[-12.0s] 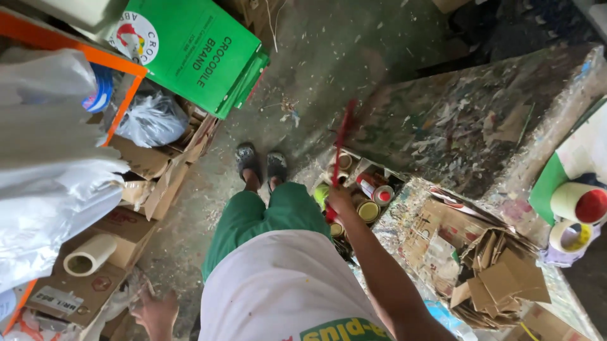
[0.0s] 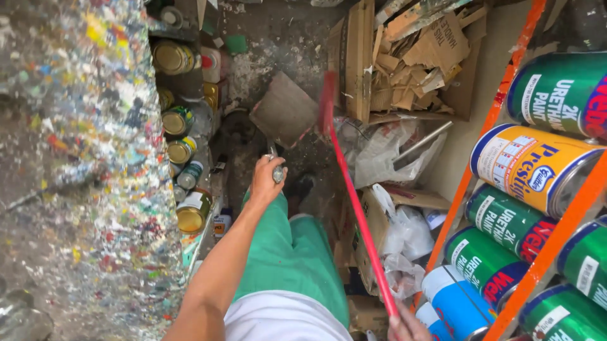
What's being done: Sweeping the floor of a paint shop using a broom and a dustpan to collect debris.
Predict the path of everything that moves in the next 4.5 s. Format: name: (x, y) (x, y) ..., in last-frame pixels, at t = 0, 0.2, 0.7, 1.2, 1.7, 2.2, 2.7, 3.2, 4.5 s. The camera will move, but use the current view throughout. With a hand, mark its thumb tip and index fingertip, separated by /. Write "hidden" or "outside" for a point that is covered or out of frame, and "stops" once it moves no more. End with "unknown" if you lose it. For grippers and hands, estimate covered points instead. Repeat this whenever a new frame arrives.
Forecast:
red broom: (353, 194) (341, 144) (320, 142) (319, 165) (292, 180) (313, 188) (308, 190) (294, 275) (316, 312)
gray long-handled dustpan: (283, 118) (288, 138) (276, 217) (250, 262) (245, 284) (246, 275) (247, 280) (241, 304) outside
left hand: (287, 168)/(285, 160) (293, 189)/(292, 180) (284, 278)/(278, 268) (270, 298)/(265, 290) (264, 323)/(258, 313) (265, 320)/(258, 308) (268, 329)/(259, 319) outside/(253, 335) outside
right hand: (391, 325)/(391, 303) (396, 250)/(392, 226) (345, 196)/(350, 186) (345, 215)/(347, 196) (335, 215)/(333, 205) (355, 238)/(356, 219) (331, 235)/(336, 220) (332, 317)/(332, 293) (343, 337)/(338, 319)

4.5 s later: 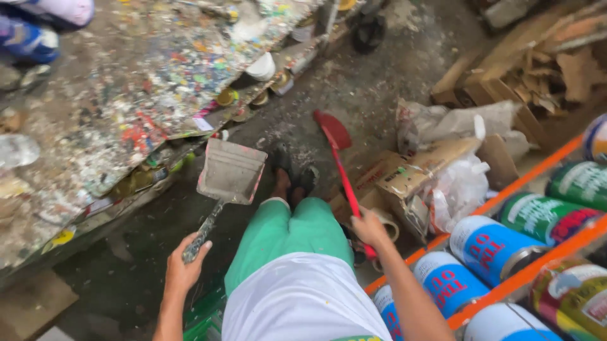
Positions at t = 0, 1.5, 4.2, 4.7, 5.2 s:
red broom: (345, 178) (277, 172) (218, 243) (220, 201) (189, 285)
gray long-handled dustpan: (229, 180) (176, 256) hidden hidden (28, 312)
left hand: (208, 244)/(201, 236) (166, 314)/(157, 315) unknown
right hand: (353, 217)/(352, 208) (332, 218)/(323, 197) (210, 298)/(225, 285) (229, 237)/(234, 227) outside/(200, 331)

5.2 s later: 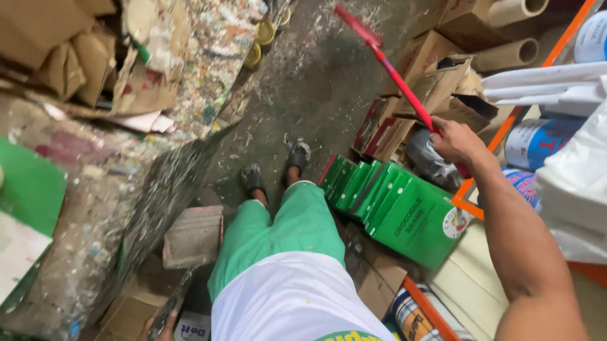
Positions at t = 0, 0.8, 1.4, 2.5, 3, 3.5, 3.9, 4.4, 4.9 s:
red broom: (396, 81) (304, 215) (299, 213) (349, 178) (377, 153) (355, 128) (368, 123) (353, 148) (379, 142)
gray long-handled dustpan: (193, 244) (189, 264) (175, 273) (239, 234) (260, 195) (266, 176) (259, 163) (254, 153) (273, 134)
left hand: (173, 308)/(165, 311) (167, 333)/(157, 334) outside (228, 302)/(219, 290) (250, 257)/(241, 244) (254, 235)/(247, 221) (244, 222)/(239, 207) (236, 211)/(232, 198) (283, 176)/(279, 167)
right hand: (436, 135)/(426, 130) (354, 240)/(348, 227) (331, 227)/(331, 221) (387, 197)/(382, 186) (415, 189)/(412, 173) (377, 161)/(383, 156) (401, 172)/(399, 156) (384, 180)/(389, 180) (412, 203)/(412, 185)

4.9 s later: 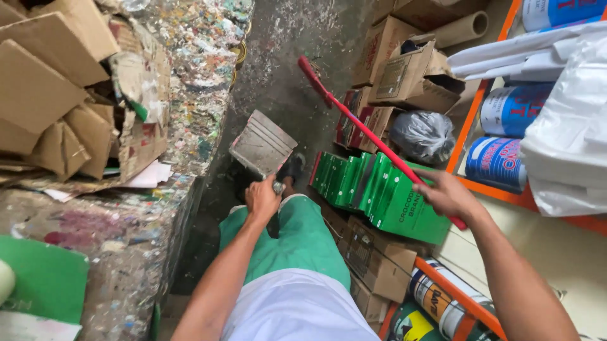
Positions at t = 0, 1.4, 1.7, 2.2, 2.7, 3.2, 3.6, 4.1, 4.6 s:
red broom: (372, 138) (364, 95) (364, 134) (337, 137) (352, 132) (345, 110) (302, 133) (371, 83) (359, 146)
gray long-handled dustpan: (263, 149) (292, 98) (289, 106) (272, 118) (266, 131) (259, 142) (257, 146) (260, 145) (261, 152)
left hand: (282, 188)/(276, 179) (301, 132)/(299, 127) (299, 140)/(295, 133) (293, 148)/(289, 139) (285, 166)/(281, 159) (279, 171)/(273, 166) (279, 169)/(271, 164) (279, 175)/(271, 168) (274, 188)/(271, 177)
right hand: (416, 189)/(411, 172) (386, 144)/(381, 134) (410, 190)/(403, 176) (375, 180)/(366, 169) (378, 182)/(376, 169) (383, 172)/(381, 156) (351, 174)/(343, 163) (411, 140)/(410, 127) (404, 197)/(398, 182)

